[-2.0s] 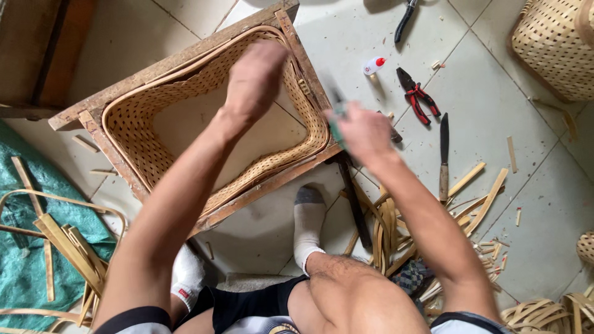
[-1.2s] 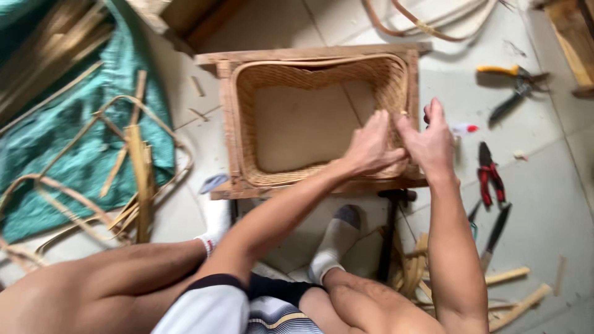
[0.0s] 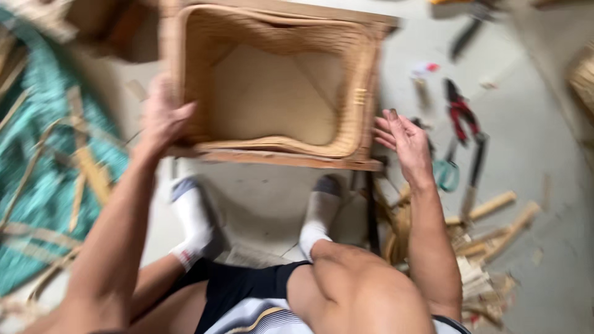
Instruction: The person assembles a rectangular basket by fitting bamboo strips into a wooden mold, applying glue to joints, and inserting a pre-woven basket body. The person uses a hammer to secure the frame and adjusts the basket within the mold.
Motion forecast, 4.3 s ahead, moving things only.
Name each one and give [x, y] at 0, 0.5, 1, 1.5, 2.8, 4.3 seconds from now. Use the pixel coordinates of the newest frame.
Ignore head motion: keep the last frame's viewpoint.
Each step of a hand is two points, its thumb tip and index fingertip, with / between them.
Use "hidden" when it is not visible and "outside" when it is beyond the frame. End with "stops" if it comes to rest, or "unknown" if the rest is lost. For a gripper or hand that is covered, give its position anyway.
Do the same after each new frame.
rectangular wooden mold: [274, 83] [258, 87] [289, 79] [257, 74] [228, 73] [294, 68]
woven bamboo basket body: [274, 83] [258, 87] [289, 77] [261, 71] [237, 68] [292, 64]
long dark-bladed knife: [474, 176] [472, 176] [488, 163] [239, 19] [112, 39] [456, 92]
left hand: [196, 104]/[179, 76] [186, 100]/[178, 75] [196, 91]/[182, 68] [186, 85]/[168, 72] [193, 79]/[166, 68] [211, 152]/[217, 109]
right hand: [392, 118]/[386, 113] [444, 174]/[450, 170] [467, 165]/[478, 169] [292, 25]/[278, 13] [164, 17]/[158, 3] [452, 106]/[456, 95]

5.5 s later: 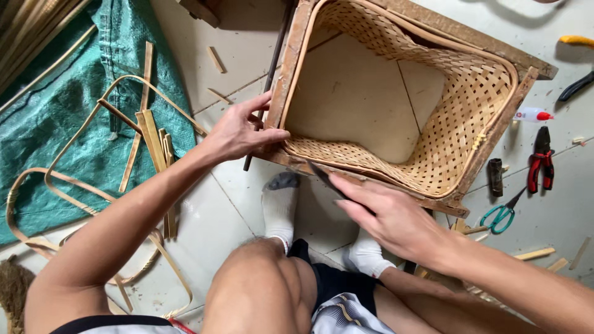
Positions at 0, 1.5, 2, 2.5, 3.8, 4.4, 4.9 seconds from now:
rectangular wooden mold: [394, 100] [364, 112] [377, 96] [389, 95] [369, 89] [378, 78] [397, 54]
woven bamboo basket body: [397, 97] [362, 114] [383, 93] [396, 95] [375, 91] [383, 78] [403, 57]
long dark-bladed knife: [339, 188] [308, 200] [522, 209] [502, 205] stops
left hand: [283, 135]/[277, 89] [281, 131]/[257, 76] [340, 178]/[349, 149] [339, 175]/[365, 149] [289, 62]/[243, 27] outside [339, 65]/[326, 27]
right hand: [341, 207]/[331, 173] [311, 209]/[310, 180] [513, 214]/[531, 199] [414, 198]/[423, 192] [450, 107]/[459, 110] [470, 103]/[478, 108] [462, 108]/[493, 87]

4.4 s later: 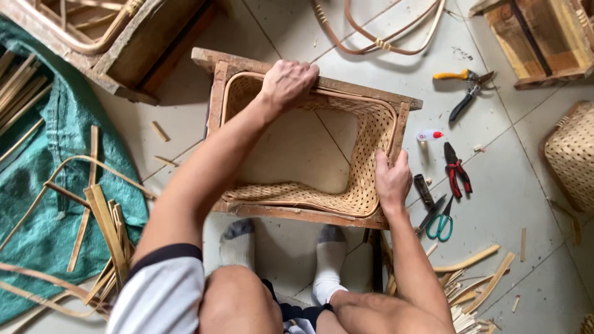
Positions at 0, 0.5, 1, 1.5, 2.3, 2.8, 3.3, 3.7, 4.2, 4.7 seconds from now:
rectangular wooden mold: [306, 144] [309, 128] [287, 120] [217, 174] [217, 174] [217, 174] [217, 174] [301, 170] [335, 143] [338, 148]
woven bamboo basket body: [308, 144] [312, 130] [288, 124] [206, 186] [206, 186] [206, 186] [206, 186] [301, 175] [339, 143] [338, 145]
thin rectangular bamboo hoop: [76, 227] [76, 227] [85, 198] [60, 212] [66, 238] [76, 199] [78, 191] [364, 134] [361, 135] [342, 133]
bunch of flat bamboo strips: [108, 234] [108, 234] [108, 234] [108, 234] [134, 221] [28, 274] [159, 241] stops
left hand: [306, 71]/[303, 69] [263, 144]/[246, 120] [33, 231]/outside outside outside [83, 270]/[85, 270] outside [220, 107]/[184, 64] [283, 212]/[260, 195] [267, 229]/[260, 195]
right hand: [381, 152]/[389, 154] [369, 158]/[385, 140] [315, 166]/[317, 161] [205, 192]/[192, 153] [158, 252]/[177, 244] [109, 280]/[124, 271] [204, 192]/[202, 187] [478, 164]/[466, 150] [447, 151]/[439, 143] [417, 138]/[425, 134]

